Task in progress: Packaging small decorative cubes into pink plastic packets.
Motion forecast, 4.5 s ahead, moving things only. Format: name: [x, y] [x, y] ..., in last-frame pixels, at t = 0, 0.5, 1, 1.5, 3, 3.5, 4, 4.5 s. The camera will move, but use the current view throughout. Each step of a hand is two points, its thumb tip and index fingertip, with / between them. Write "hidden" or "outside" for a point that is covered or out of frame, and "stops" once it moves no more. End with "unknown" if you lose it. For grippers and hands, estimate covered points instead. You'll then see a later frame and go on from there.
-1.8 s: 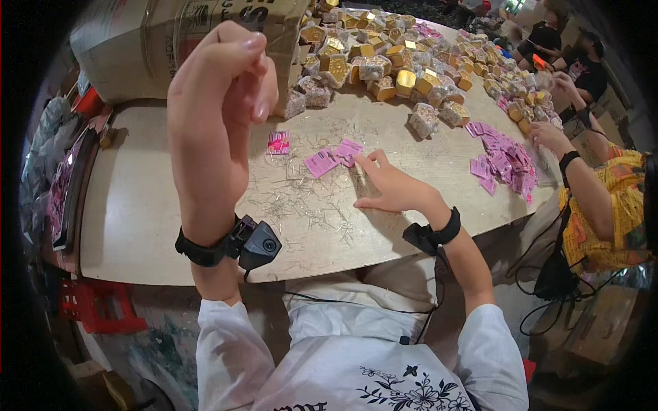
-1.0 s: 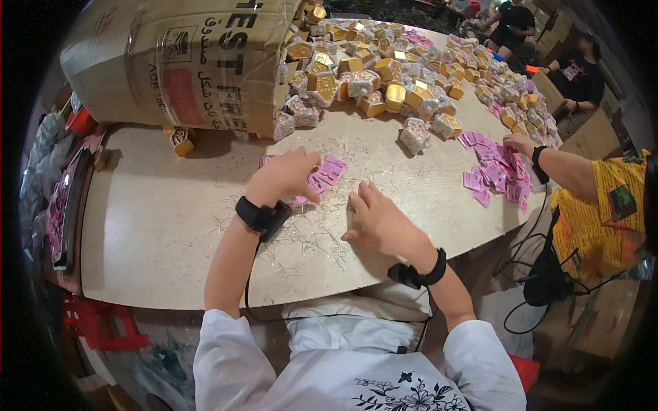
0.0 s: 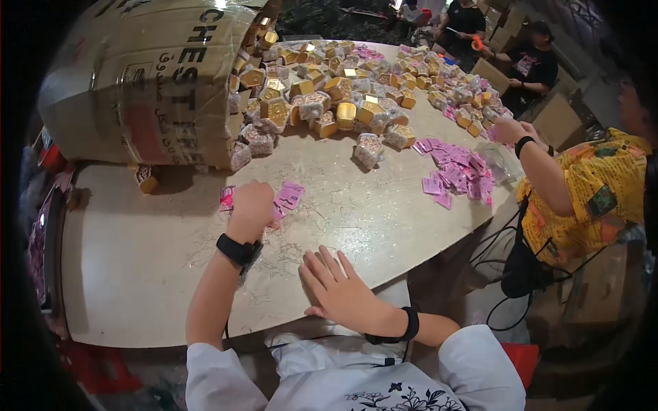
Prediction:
pink striped tag: [278, 212] [277, 207] [275, 207] [277, 208] [273, 207] [272, 200] [323, 160] [309, 166]
thin gold string: hidden hidden hidden hidden [315, 282] [363, 278] [348, 224] [323, 178]
left hand: [272, 227]/[261, 200] [271, 223]/[261, 201] [269, 226]/[259, 200] [271, 225]/[260, 198] [271, 223]/[258, 198] [272, 218]/[263, 199] [332, 170]/[326, 162] [313, 170]/[306, 166]
right hand: [310, 309]/[305, 264] [307, 318]/[301, 269] [306, 318]/[299, 271] [306, 317]/[298, 270] [336, 308]/[320, 294] [378, 297]/[370, 290] [361, 225]/[358, 222] [330, 191]/[332, 189]

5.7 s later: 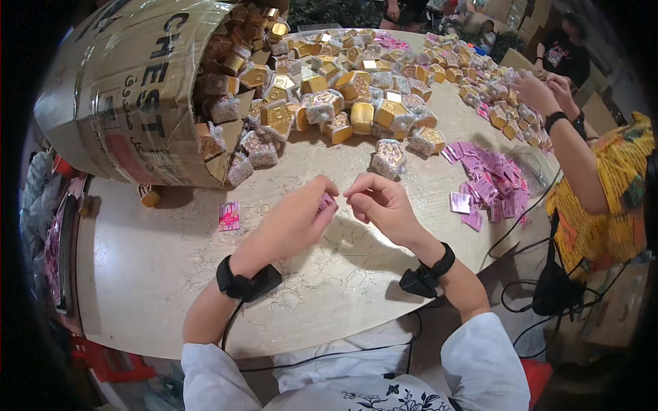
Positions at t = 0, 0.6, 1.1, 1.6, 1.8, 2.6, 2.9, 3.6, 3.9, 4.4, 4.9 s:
pink striped tag: [327, 203] [327, 189] [330, 183] [323, 171] [336, 175] [387, 193] [360, 189] [379, 204] [386, 198] [377, 197] [384, 229]
thin gold string: [342, 195] [349, 191] [353, 189] [350, 193] [351, 192] hidden hidden [377, 174] [377, 173] [375, 170] [372, 205]
left hand: [336, 209]/[331, 195] [338, 191]/[335, 183] [332, 181]/[325, 180] [321, 167]/[316, 164] [326, 169]/[328, 170] [339, 186]/[341, 184] [359, 212]/[350, 182] [371, 225]/[371, 226] [370, 235]/[374, 226] [370, 225]/[372, 220] [362, 216]/[370, 211]
right hand: [353, 200]/[347, 199] [358, 191]/[355, 175] [358, 188]/[364, 165] [353, 192]/[359, 179] [361, 178]/[363, 170] [409, 152]/[405, 145] [386, 169]/[390, 161] [414, 159]/[408, 147] [421, 154]/[414, 144] [415, 158]/[409, 144] [401, 180]/[396, 166]

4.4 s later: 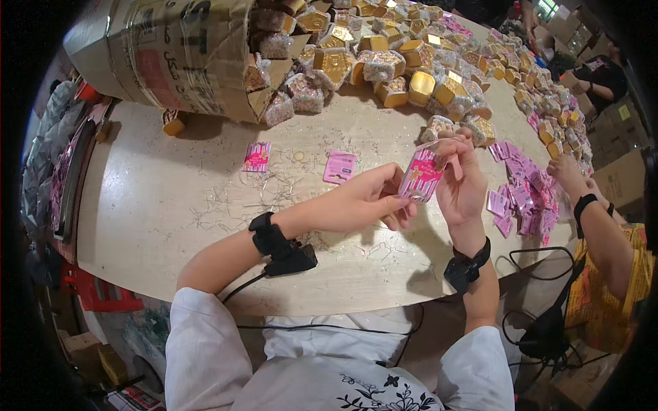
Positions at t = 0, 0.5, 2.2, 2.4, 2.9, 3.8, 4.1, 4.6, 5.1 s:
pink striped tag: [423, 175] [423, 210] [432, 190] [427, 204] [400, 180] [400, 193] [407, 198] [419, 193] [415, 189]
thin gold string: [427, 146] [417, 181] hidden [424, 170] [402, 171] [400, 168] [400, 168] [400, 169] hidden
left hand: [409, 202]/[411, 197] [403, 190]/[410, 188] [411, 221]/[424, 204] [412, 226]/[425, 195] [403, 187]/[401, 167] [384, 183]/[397, 172] [375, 194]/[397, 182] [393, 169]/[386, 174] [330, 79]/[347, 60]
right hand: [470, 145]/[467, 130] [455, 164]/[452, 148] [480, 152]/[474, 135] [449, 157]/[447, 145] [411, 172]/[420, 158] [404, 174]/[401, 169] [413, 192]/[399, 186] [400, 184]/[407, 172] [397, 179]/[406, 176]

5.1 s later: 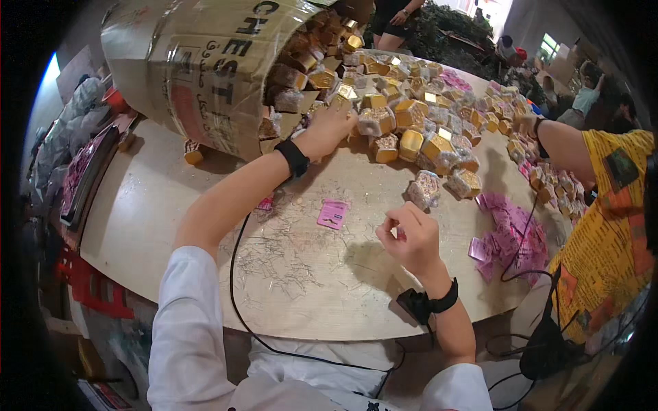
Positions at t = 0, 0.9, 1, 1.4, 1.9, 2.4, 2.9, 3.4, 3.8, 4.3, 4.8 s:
pink striped tag: [399, 233] [392, 235] [391, 235] [388, 236] hidden hidden hidden hidden [381, 260] [457, 197] hidden
gold glitter-roofed house ornament: [347, 127] [366, 204] [366, 204] [364, 205] [364, 207] [356, 211] [353, 204] [362, 218] [372, 219] [489, 139] hidden
left hand: [335, 133]/[351, 118] [375, 226]/[362, 184] [376, 226]/[362, 184] [375, 229]/[362, 184] [372, 231]/[359, 187] [363, 233]/[352, 191] [360, 226]/[349, 179] [367, 242]/[365, 190] [371, 245]/[376, 192] [331, 281]/[349, 230] [240, 302]/[241, 290]
right hand: [384, 224]/[391, 221] [396, 232]/[402, 222] [397, 231]/[403, 220] [392, 232]/[397, 222] [389, 233]/[395, 225] [378, 237]/[385, 229] [375, 232]/[381, 221] [379, 251]/[390, 241] [371, 251]/[386, 189] [520, 158]/[484, 137] [300, 348]/[288, 334]

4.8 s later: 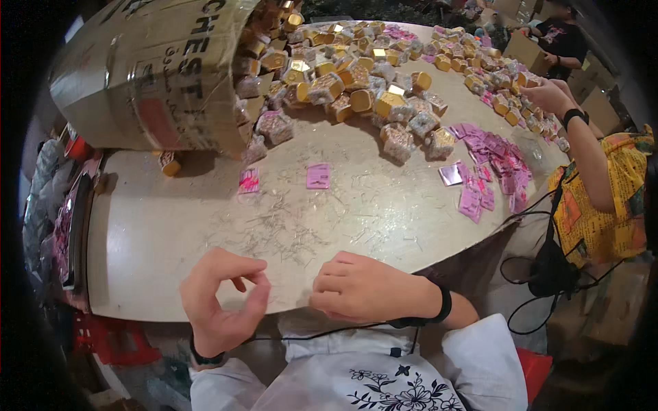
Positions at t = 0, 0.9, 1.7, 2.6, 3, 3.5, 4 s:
left hand: [257, 277]/[255, 263] [196, 281]/[203, 291] [193, 285]/[200, 293] [196, 294]/[204, 305] [203, 289]/[207, 296] [204, 286]/[209, 291] [197, 285]/[203, 292]
right hand: [325, 311]/[310, 301] [373, 261]/[368, 256] [381, 251]/[375, 248] [383, 247]/[381, 242] [386, 244]/[383, 235] [375, 278]/[370, 246] [394, 291]/[387, 284]

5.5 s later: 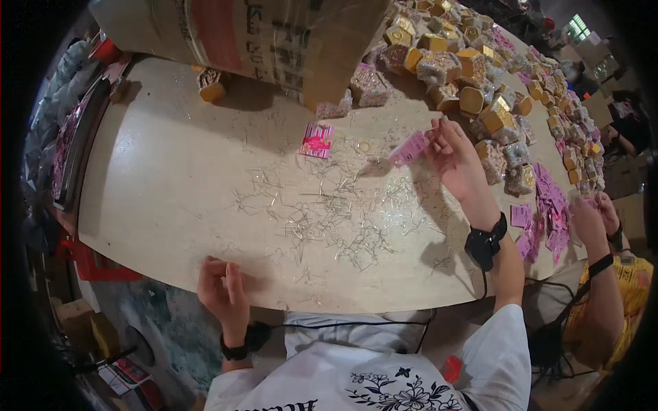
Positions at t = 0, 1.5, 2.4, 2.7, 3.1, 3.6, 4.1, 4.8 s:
pink striped tag: [408, 149] [430, 244] [539, 162] [536, 217] [517, 215] [510, 219] [502, 200] hidden
gold glitter-roofed house ornament: [498, 123] [498, 123] [514, 112] [532, 174] [510, 176] [500, 181] [485, 177] [471, 197]
thin gold string: [429, 132] [420, 220] hidden hidden hidden hidden hidden hidden
left hand: [227, 263]/[229, 274] [399, 244]/[408, 238] [495, 137]/[513, 111] [509, 193]/[540, 153] [489, 200]/[516, 161] [479, 205]/[514, 168] [472, 193]/[498, 153] [458, 222]/[491, 173]
right hand: [446, 120]/[440, 123] [425, 235]/[424, 230] [543, 150]/[542, 151] [535, 192]/[544, 194] [514, 200]/[525, 208] [505, 206]/[520, 214] [497, 194]/[507, 180] [470, 214]/[485, 176]

